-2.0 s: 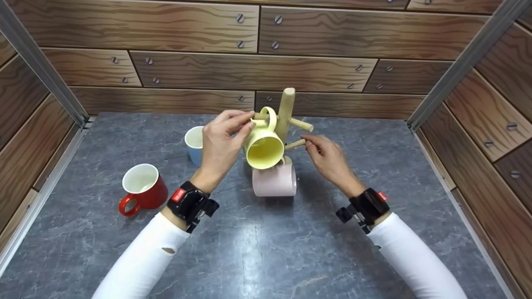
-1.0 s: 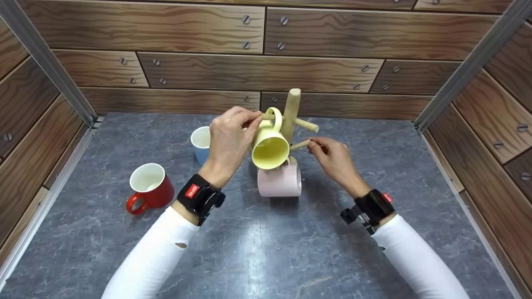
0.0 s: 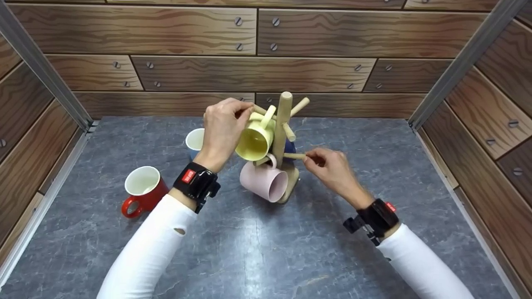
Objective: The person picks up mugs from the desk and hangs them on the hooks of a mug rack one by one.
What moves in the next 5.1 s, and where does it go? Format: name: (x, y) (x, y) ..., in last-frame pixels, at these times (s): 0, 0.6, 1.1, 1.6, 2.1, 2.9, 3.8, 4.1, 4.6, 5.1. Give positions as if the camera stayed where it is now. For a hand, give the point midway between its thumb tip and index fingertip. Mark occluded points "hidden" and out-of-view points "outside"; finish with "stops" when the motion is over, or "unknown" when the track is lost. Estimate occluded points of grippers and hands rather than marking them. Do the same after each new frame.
red mug: (146, 190) (146, 190) (146, 190) (146, 190) (146, 190) (146, 190) (146, 190) (155, 193) (160, 192) (185, 188)
left hand: (261, 114) (269, 109) (272, 110) (271, 110) (257, 114) (197, 154) (173, 175) (171, 178) (175, 180) (196, 173)
right hand: (311, 163) (309, 175) (305, 180) (303, 180) (309, 175) (317, 172) (318, 174) (319, 174) (322, 170) (325, 167)

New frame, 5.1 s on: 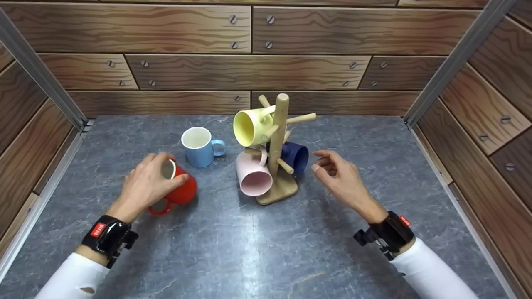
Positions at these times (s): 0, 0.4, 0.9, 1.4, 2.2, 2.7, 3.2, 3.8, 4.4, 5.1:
red mug: (178, 185) (197, 181) (217, 184) (238, 181) (250, 183) (257, 178) (257, 177) (260, 190) (265, 189) (267, 181)
left hand: (192, 171) (206, 166) (224, 167) (244, 164) (253, 167) (255, 162) (255, 161) (271, 174) (278, 180) (255, 178)
right hand: (321, 164) (318, 164) (314, 163) (290, 185) (274, 196) (279, 191) (277, 194) (278, 187) (272, 187) (281, 180)

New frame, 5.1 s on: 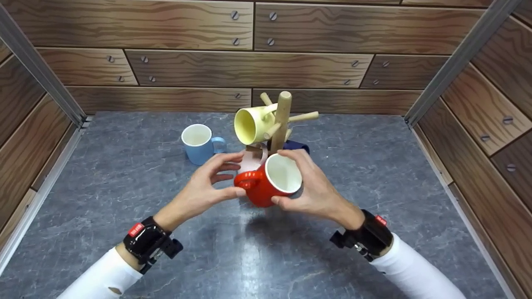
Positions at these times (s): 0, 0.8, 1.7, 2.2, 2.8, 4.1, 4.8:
red mug: (272, 180) (274, 168) (276, 157) (278, 155) (278, 154) (271, 156) (273, 155)
left hand: (255, 176) (253, 162) (259, 149) (263, 146) (263, 146) (258, 146) (271, 136)
right hand: (282, 179) (291, 169) (294, 154) (296, 152) (298, 150) (303, 150) (323, 134)

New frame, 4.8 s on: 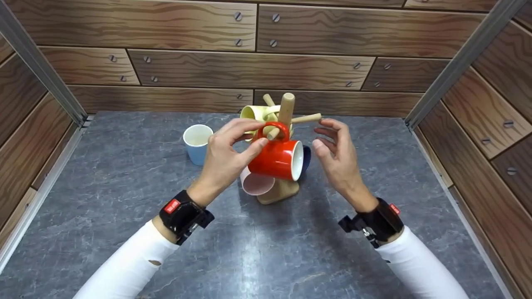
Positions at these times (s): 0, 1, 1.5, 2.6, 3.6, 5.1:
wooden mug rack: (285, 119) (285, 121) (285, 120) (289, 134) (286, 146) (285, 149)
left hand: (273, 137) (281, 142) (282, 142) (272, 131) (269, 116) (211, 135)
right hand: (325, 136) (323, 123) (321, 122) (325, 138) (312, 150) (350, 161)

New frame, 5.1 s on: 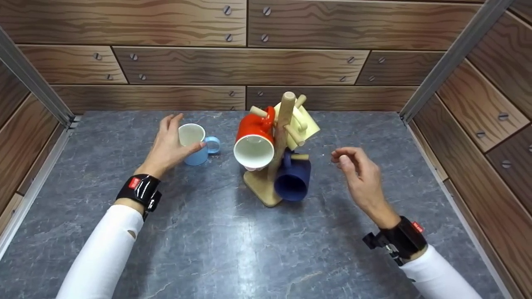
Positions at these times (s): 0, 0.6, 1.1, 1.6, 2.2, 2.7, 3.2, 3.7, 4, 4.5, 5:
light blue mug: (194, 144) (194, 144) (194, 144) (195, 143) (194, 144) (188, 151) (185, 161) (216, 185) (233, 197) (249, 213) (260, 220)
left hand: (203, 134) (209, 135) (208, 136) (204, 139) (203, 143) (197, 149) (198, 157) (229, 180) (243, 191) (260, 209) (271, 216)
right hand: (345, 158) (340, 170) (339, 171) (337, 172) (339, 170) (350, 162) (342, 164) (330, 171) (311, 189) (280, 208) (273, 214)

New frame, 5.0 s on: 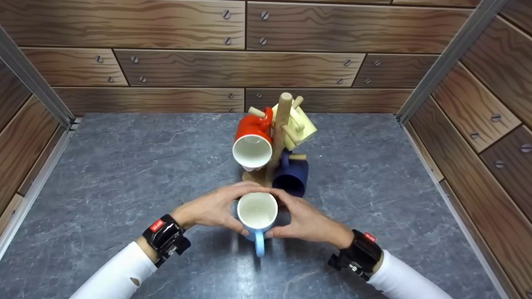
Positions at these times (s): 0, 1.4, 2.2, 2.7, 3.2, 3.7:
light blue mug: (258, 217) (287, 203) (298, 181) (304, 166) (303, 160) (301, 159)
left hand: (269, 215) (275, 203) (281, 191) (285, 170) (286, 157) (287, 155)
right hand: (271, 213) (298, 198) (314, 174) (324, 158) (323, 150) (320, 147)

